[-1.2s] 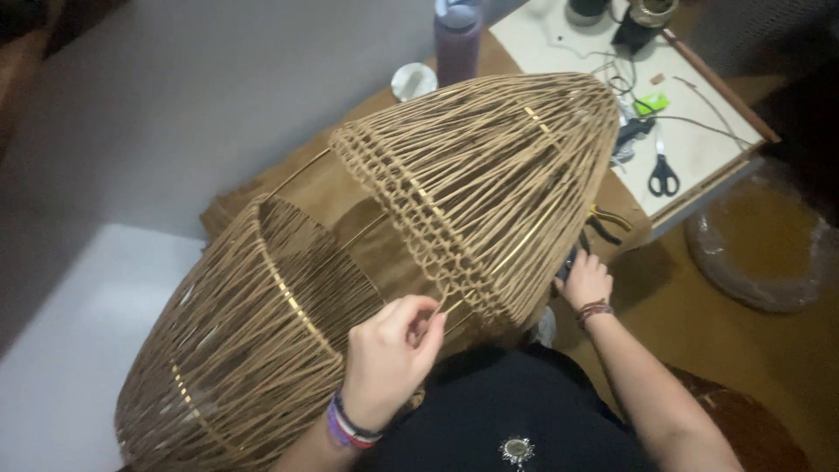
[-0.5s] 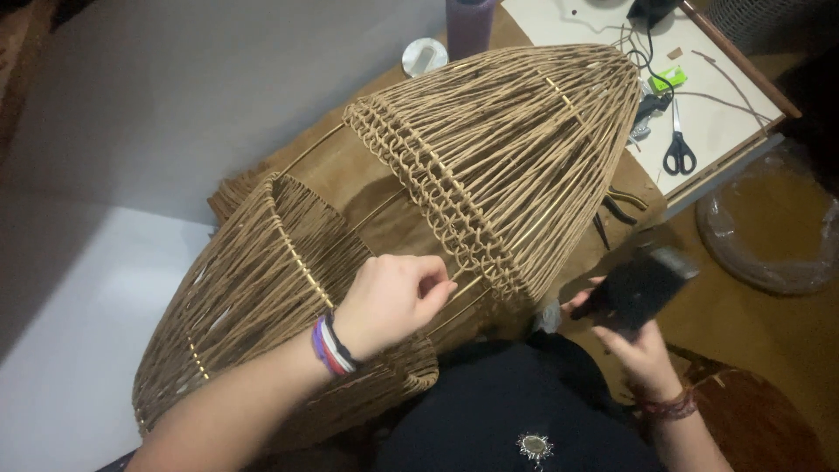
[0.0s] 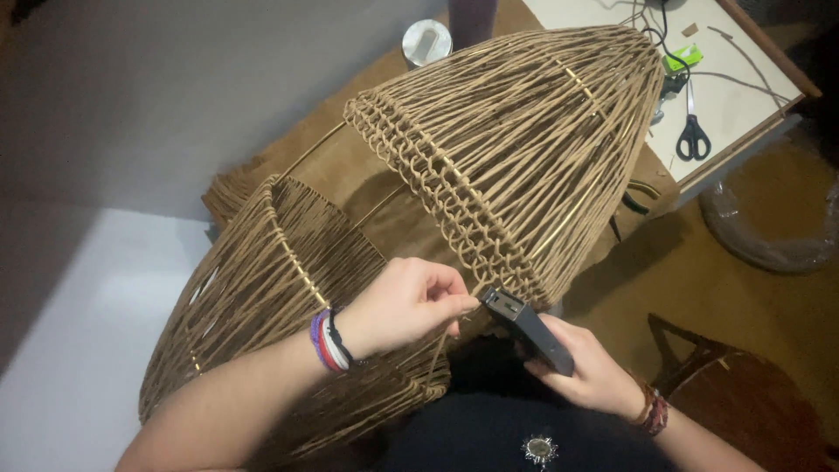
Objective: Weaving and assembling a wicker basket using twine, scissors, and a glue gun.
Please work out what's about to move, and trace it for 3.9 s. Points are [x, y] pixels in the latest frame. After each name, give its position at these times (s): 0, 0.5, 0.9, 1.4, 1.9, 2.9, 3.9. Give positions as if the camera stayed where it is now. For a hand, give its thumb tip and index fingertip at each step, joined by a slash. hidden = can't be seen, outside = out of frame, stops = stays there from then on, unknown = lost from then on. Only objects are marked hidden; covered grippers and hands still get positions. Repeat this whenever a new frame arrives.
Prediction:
black staple gun: [528, 329] [530, 332] [524, 330] [523, 333] [521, 339] [518, 332] [596, 304]
tan twine strand: [473, 294] [483, 295] [483, 290] [482, 290] [480, 286] [481, 290] [498, 280]
left hand: [478, 302]/[462, 321] [484, 305]/[470, 321] [482, 302]/[472, 312] [478, 307]/[472, 312] [474, 304]/[467, 308] [476, 305]/[467, 310] [537, 341]/[556, 315]
right hand: [523, 364]/[521, 342] [527, 364]/[518, 354] [517, 364]/[501, 341] [510, 363]/[498, 346] [511, 378]/[510, 362] [506, 369]/[496, 366] [582, 338]/[574, 325]

